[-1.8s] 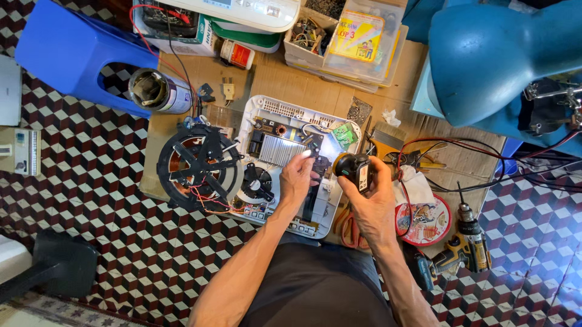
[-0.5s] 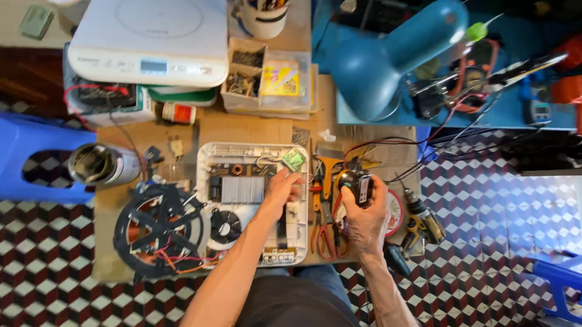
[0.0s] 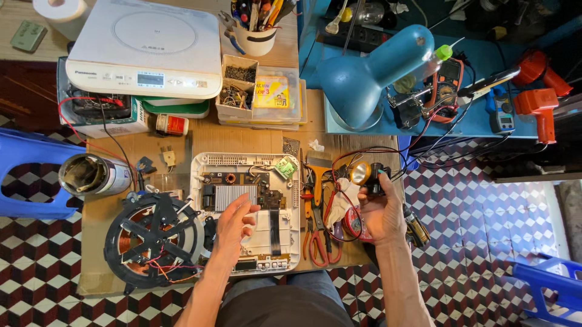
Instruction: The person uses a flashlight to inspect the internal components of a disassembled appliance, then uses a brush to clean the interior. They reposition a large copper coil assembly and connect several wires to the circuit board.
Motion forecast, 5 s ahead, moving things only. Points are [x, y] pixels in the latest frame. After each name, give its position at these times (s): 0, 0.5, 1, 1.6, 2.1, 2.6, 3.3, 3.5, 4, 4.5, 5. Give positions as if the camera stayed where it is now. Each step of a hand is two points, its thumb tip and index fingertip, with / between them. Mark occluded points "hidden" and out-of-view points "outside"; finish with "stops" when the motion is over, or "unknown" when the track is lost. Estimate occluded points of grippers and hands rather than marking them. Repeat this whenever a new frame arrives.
black headlamp flashlight: [370, 176] [362, 177] [347, 155] stops
yellow-handled paintbrush: [318, 172] [318, 172] [318, 172] [318, 172] [318, 172] [318, 172] [318, 172] [318, 172] [329, 182] [343, 198] [332, 262]
left hand: [246, 204]/[248, 196] [233, 245]/[238, 236] outside outside/[136, 316] [108, 302]/[114, 294] [108, 283]/[108, 270] [220, 270]/[230, 262] [234, 248]/[244, 262] [237, 283]/[233, 270] [268, 307]/[261, 299] [279, 296]/[274, 286]
right hand: [384, 175]/[377, 174] [366, 174]/[364, 172] [338, 160]/[360, 141] [309, 255]/[313, 252] [306, 250]/[310, 244] [285, 285]/[290, 277] [323, 282]/[316, 295] [357, 269]/[363, 259] [328, 205]/[340, 199] [359, 206]/[358, 201] [337, 265]/[338, 260]

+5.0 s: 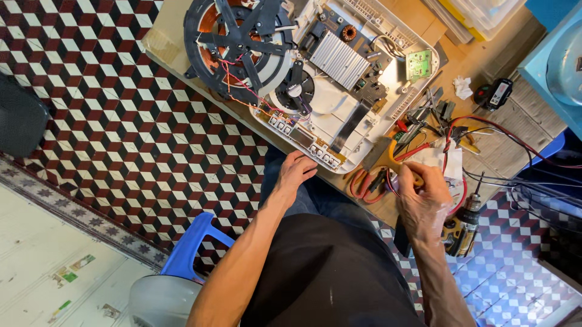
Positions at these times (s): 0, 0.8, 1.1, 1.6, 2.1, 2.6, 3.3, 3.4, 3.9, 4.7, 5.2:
yellow-handled paintbrush: [402, 163] [427, 170] [418, 194] [422, 193] [342, 164] [326, 169] [294, 159] [274, 143] [250, 134] [255, 113] [286, 129]
left hand: [310, 159]/[306, 151] [319, 163]/[325, 158] [378, 140]/[397, 147] [355, 156]/[375, 161] [319, 157]/[324, 148] [320, 156]/[325, 148] [287, 144]/[292, 133] [282, 143]/[290, 133] [265, 143]/[276, 135] [253, 126]/[266, 120] [260, 123]/[268, 120]
right hand: [406, 169]/[409, 167] [437, 176]/[438, 168] [439, 193]/[433, 186] [426, 189]/[427, 185] [344, 171]/[345, 162] [333, 180]/[331, 167] [301, 173]/[299, 163] [281, 162]/[277, 147] [262, 163]/[250, 142] [249, 133]/[254, 124] [286, 143]/[293, 139]

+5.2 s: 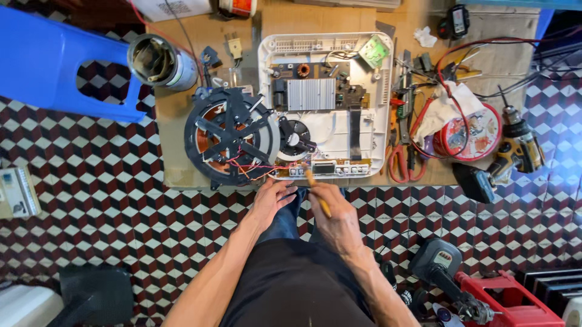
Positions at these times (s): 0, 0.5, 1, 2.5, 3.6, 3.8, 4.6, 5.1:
yellow-handled paintbrush: [316, 189] [371, 128] [378, 85] [313, 105] [275, 44] [292, 24] [332, 43] [302, 41]
right hand: [321, 194]/[323, 188] [371, 129]/[373, 125] [378, 102]/[380, 98] [310, 108]/[308, 109] [268, 41]/[272, 43] [284, 26]/[288, 22] [341, 66]/[328, 49] [307, 50]/[300, 42]

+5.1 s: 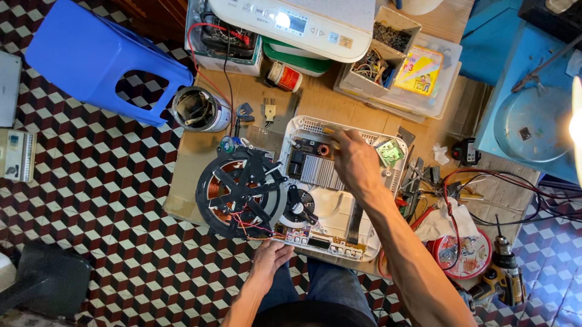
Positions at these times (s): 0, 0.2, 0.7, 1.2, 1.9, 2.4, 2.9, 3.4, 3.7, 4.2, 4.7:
yellow-handled paintbrush: [331, 134] [316, 122] [326, 123] [309, 122] [340, 137] [400, 149] [413, 148] [422, 187] [410, 228] [420, 233] [429, 147]
left hand: [281, 240]/[284, 237] [275, 239]/[282, 237] [271, 241]/[279, 239] [273, 240]/[279, 237] [274, 237]/[282, 234] [274, 235]/[279, 234] [274, 236]/[279, 234] [275, 236]/[280, 233] [274, 236]/[279, 233] [270, 238]/[276, 237] [261, 255]/[266, 243]
right hand: [333, 143]/[329, 134] [316, 130]/[314, 123] [305, 125]/[313, 122] [303, 126]/[305, 122] [336, 141]/[338, 138] [408, 159]/[410, 151] [419, 160]/[420, 153] [420, 189]/[424, 190] [409, 231]/[411, 232] [415, 240]/[419, 246] [412, 263]/[406, 257]

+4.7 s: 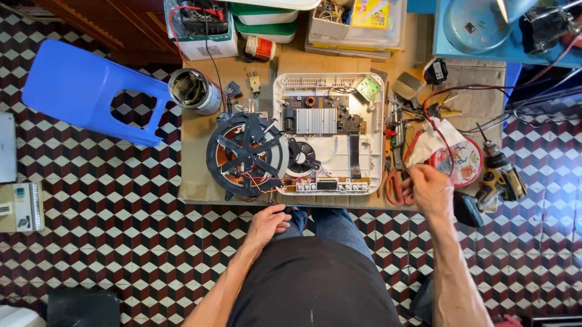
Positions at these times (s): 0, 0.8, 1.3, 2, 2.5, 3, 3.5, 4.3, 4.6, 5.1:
left hand: [282, 213]/[283, 205] [297, 182]/[300, 175] [299, 212]/[301, 205] [315, 197]/[318, 190] [286, 217]/[287, 210] [208, 211]/[207, 204] [284, 191]/[285, 178] [203, 166]/[203, 165] [200, 165]/[208, 164] [203, 169]/[209, 169]
right hand: [413, 168]/[407, 169] [385, 176]/[383, 166] [373, 153]/[372, 145] [374, 154]/[375, 156] [363, 162]/[364, 161] [362, 161]/[365, 149] [310, 188]/[310, 182] [299, 189]/[301, 187] [298, 187]/[299, 182] [265, 193]/[266, 182]

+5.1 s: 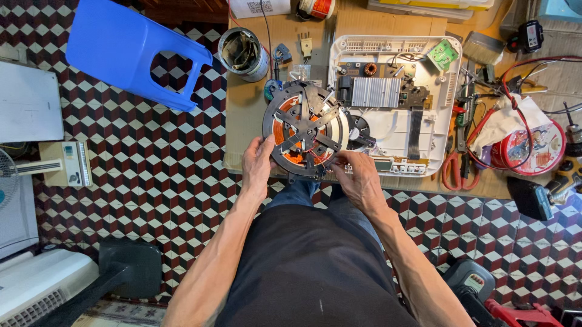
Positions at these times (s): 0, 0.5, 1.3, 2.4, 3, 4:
round copper coil assembly in black frame: [305, 129] [314, 133] [312, 134] [315, 133] [313, 133] [321, 135]
left hand: [270, 137]/[272, 137] [283, 146]/[284, 144] [285, 147]/[285, 145] [294, 144]/[291, 142] [288, 143]/[287, 143] [301, 154]/[297, 151]
right hand: [335, 168]/[337, 156] [345, 179]/[348, 176] [343, 179]/[346, 178] [346, 178]/[349, 178] [347, 175]/[349, 175] [314, 199]/[321, 158]

